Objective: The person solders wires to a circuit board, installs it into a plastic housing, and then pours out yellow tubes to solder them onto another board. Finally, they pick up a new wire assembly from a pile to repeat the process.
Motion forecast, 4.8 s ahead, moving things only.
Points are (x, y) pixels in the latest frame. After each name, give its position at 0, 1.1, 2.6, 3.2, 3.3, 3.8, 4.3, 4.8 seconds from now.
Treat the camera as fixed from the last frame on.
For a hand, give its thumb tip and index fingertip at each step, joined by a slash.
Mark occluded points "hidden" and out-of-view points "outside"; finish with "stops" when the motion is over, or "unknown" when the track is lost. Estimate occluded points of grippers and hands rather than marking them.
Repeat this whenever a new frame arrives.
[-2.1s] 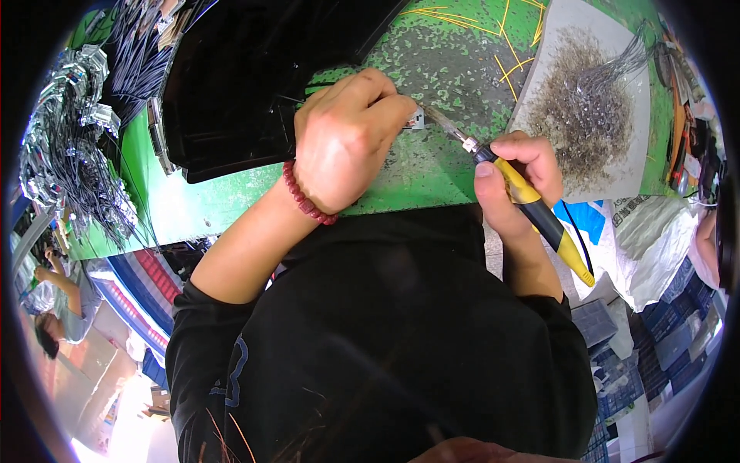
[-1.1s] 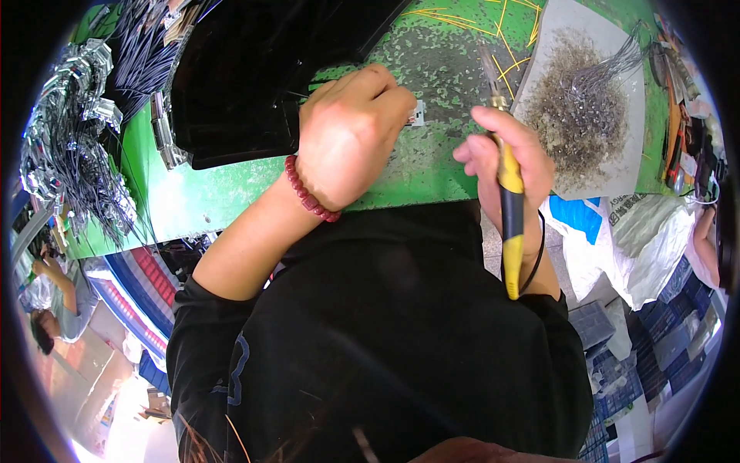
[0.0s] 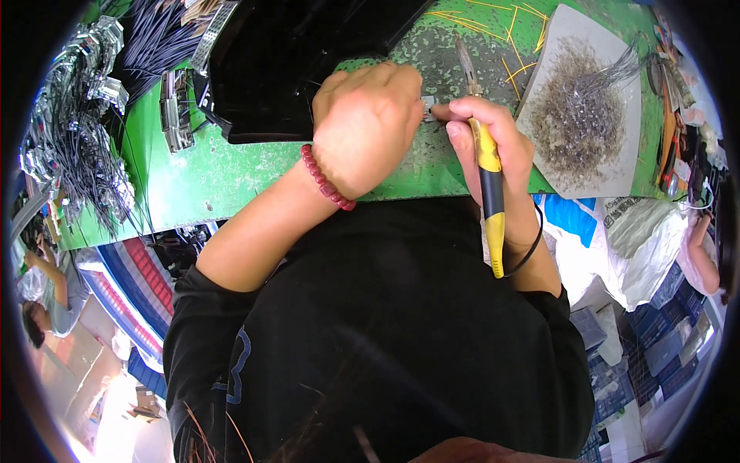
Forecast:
yellow and black soldering iron: (486, 156) (567, 189) (529, 198) (521, 192) (526, 193) (530, 177) (485, 145) (483, 150)
small white circuit board with black wire: (429, 108) (432, 109) hidden (431, 110) (431, 110) (431, 109) (437, 98) (438, 93)
right hand: (445, 122)/(451, 106) (556, 175)/(553, 122) (491, 171)/(513, 160) (478, 164)/(500, 155) (483, 165)/(509, 156) (493, 151)/(515, 115) (443, 111)/(455, 88) (451, 117)/(458, 100)

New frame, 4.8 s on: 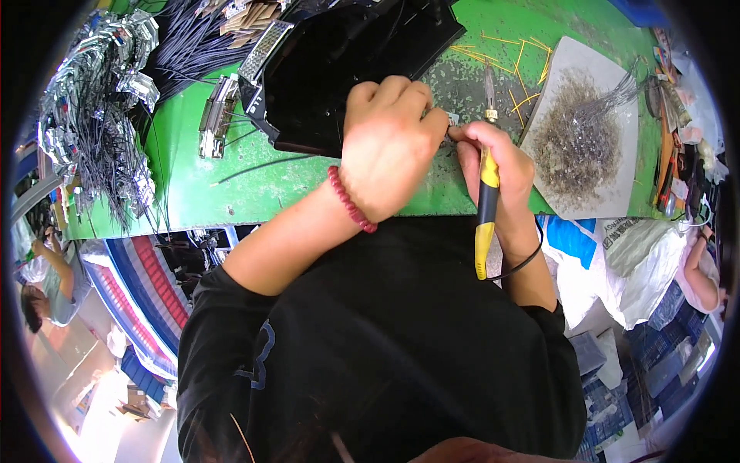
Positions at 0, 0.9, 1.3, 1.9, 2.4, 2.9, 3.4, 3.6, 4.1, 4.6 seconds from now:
yellow and black soldering iron: (489, 174) (492, 168) (514, 204) (529, 177) (529, 178) (529, 176) (525, 175) (523, 182) (537, 191) (536, 215)
small white circuit board with black wire: (451, 120) (449, 119) (453, 139) (454, 126) (454, 126) (454, 126) (454, 126) (454, 126) (455, 131) (454, 134)
left hand: (431, 130)/(434, 119) (437, 146)/(461, 143) (442, 135)/(456, 127) (447, 151)/(448, 149) (455, 168)/(455, 160) (450, 169)/(450, 163) (443, 169)/(448, 163) (447, 169)/(453, 163) (439, 143)/(442, 140) (436, 138)/(437, 135)
right hand: (461, 143)/(468, 128) (463, 141)/(468, 129) (461, 183)/(482, 165) (475, 159)/(509, 131) (477, 173)/(516, 133) (474, 172)/(509, 134) (469, 175)/(497, 138) (470, 175)/(505, 149) (515, 167)/(524, 132) (512, 196)/(520, 177)

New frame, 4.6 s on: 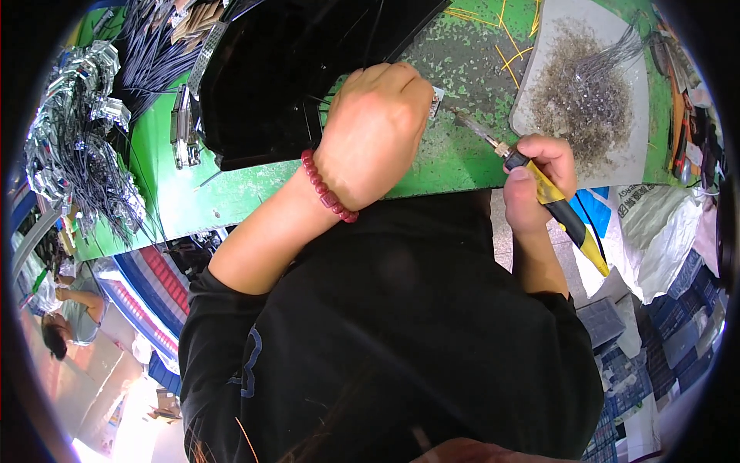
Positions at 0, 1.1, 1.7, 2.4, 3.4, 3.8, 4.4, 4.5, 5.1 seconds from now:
yellow and black soldering iron: (541, 188) (534, 192) (531, 190) (529, 171) (634, 158) (565, 197) (546, 187) (515, 182) (521, 130)
black plastic housing: (301, 64) (301, 64) (301, 64) (301, 64) (301, 64) (301, 64) (161, 96) (122, 195) (236, 296)
small white circuit board with black wire: (436, 101) hidden (438, 99) (434, 98) (563, 73) hidden hidden hidden hidden
right hand: (511, 166)/(520, 143) (497, 175)/(516, 155) (494, 172)/(509, 154) (488, 149)/(508, 103) (581, 76)/(652, 74) (520, 101)/(556, 110) (517, 141)/(532, 120) (482, 141)/(488, 117) (481, 91)/(483, 62)

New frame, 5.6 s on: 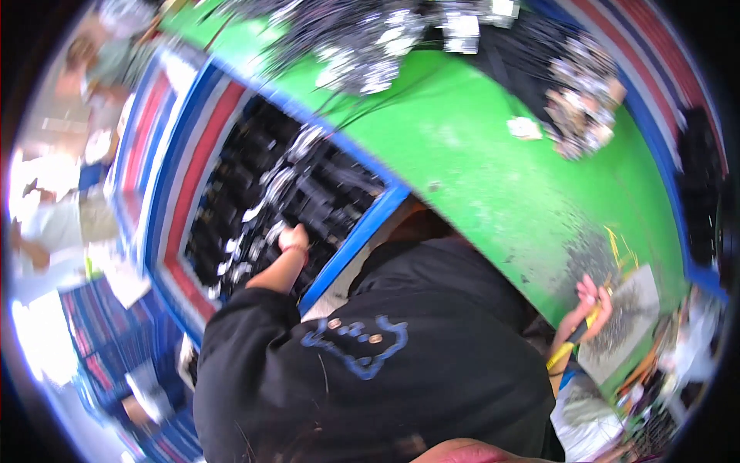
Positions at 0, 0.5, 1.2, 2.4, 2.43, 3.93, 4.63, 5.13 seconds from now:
yellow and black soldering iron: (586, 324) (592, 322) (609, 309) (649, 398) (648, 407) (624, 402) (661, 375) (662, 376)
small white circuit board with black wire: (523, 127) (523, 127) (523, 144) (647, 353) (644, 367) (565, 268) stops
left hand: (295, 229)/(288, 232) (431, 120)/(440, 113) (513, 134)/(518, 126) (608, 264)/(645, 260) (605, 275)/(640, 269) (609, 263)/(614, 259) (566, 183)/(567, 179) (594, 183)/(597, 179)
right hand: (591, 294)/(601, 284) (576, 296)/(585, 287) (578, 278)/(592, 271) (643, 385)/(662, 396) (637, 403)/(656, 413) (617, 381)/(626, 371) (666, 354)/(660, 354) (679, 312)/(679, 312)

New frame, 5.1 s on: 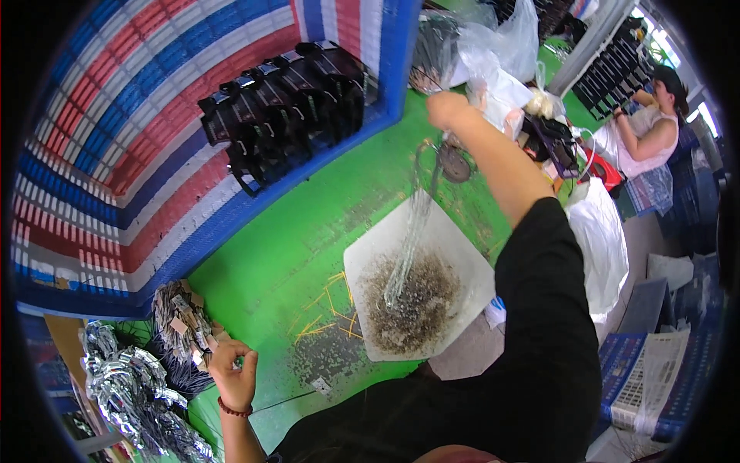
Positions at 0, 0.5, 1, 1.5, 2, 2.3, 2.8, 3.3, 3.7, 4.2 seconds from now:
small colorful carton: (448, 96) (452, 88) (479, 79) (359, 234) (296, 309) (287, 300) (292, 289) (239, 288) (256, 281) (267, 281)
bunch of thin yellow tubes: hidden hidden hidden (358, 236) (291, 320) (294, 310) (297, 296) (300, 286) (293, 304) (293, 304)
left hand: (250, 356)/(245, 358) (250, 367)/(245, 369) (261, 373)/(256, 375) (309, 315)/(319, 292) (270, 297)/(280, 273) (283, 314)/(274, 277) (308, 313)/(291, 268) (234, 306)/(230, 256) (260, 305)/(241, 259) (278, 313)/(266, 270)
right hand: (435, 121)/(437, 116) (425, 109)/(435, 107) (463, 103)/(463, 90) (397, 286)/(371, 269) (304, 299)/(299, 269) (301, 284)/(286, 267) (308, 252)/(279, 254) (308, 241)/(287, 256) (284, 269)/(281, 248) (299, 266)/(291, 250)

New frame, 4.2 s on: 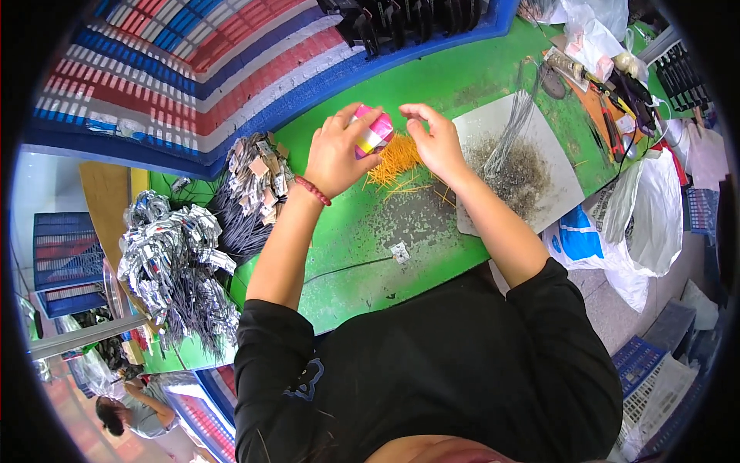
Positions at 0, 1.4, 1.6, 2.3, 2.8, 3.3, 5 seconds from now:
small colorful carton: (371, 131) (430, 121) (528, 37) (542, 28) stops
left hand: (377, 162)/(381, 110) (307, 162)/(353, 152) (254, 196)/(293, 180) (241, 221)/(273, 201) (297, 306)/(281, 292) (314, 305)/(290, 294) (316, 306)/(299, 295)
right hand: (409, 122)/(403, 107) (471, 107)/(469, 99) (551, 46)/(556, 46) (563, 106)/(557, 90) (485, 232)/(491, 202) (495, 216)/(504, 186) (498, 216)/(505, 190)

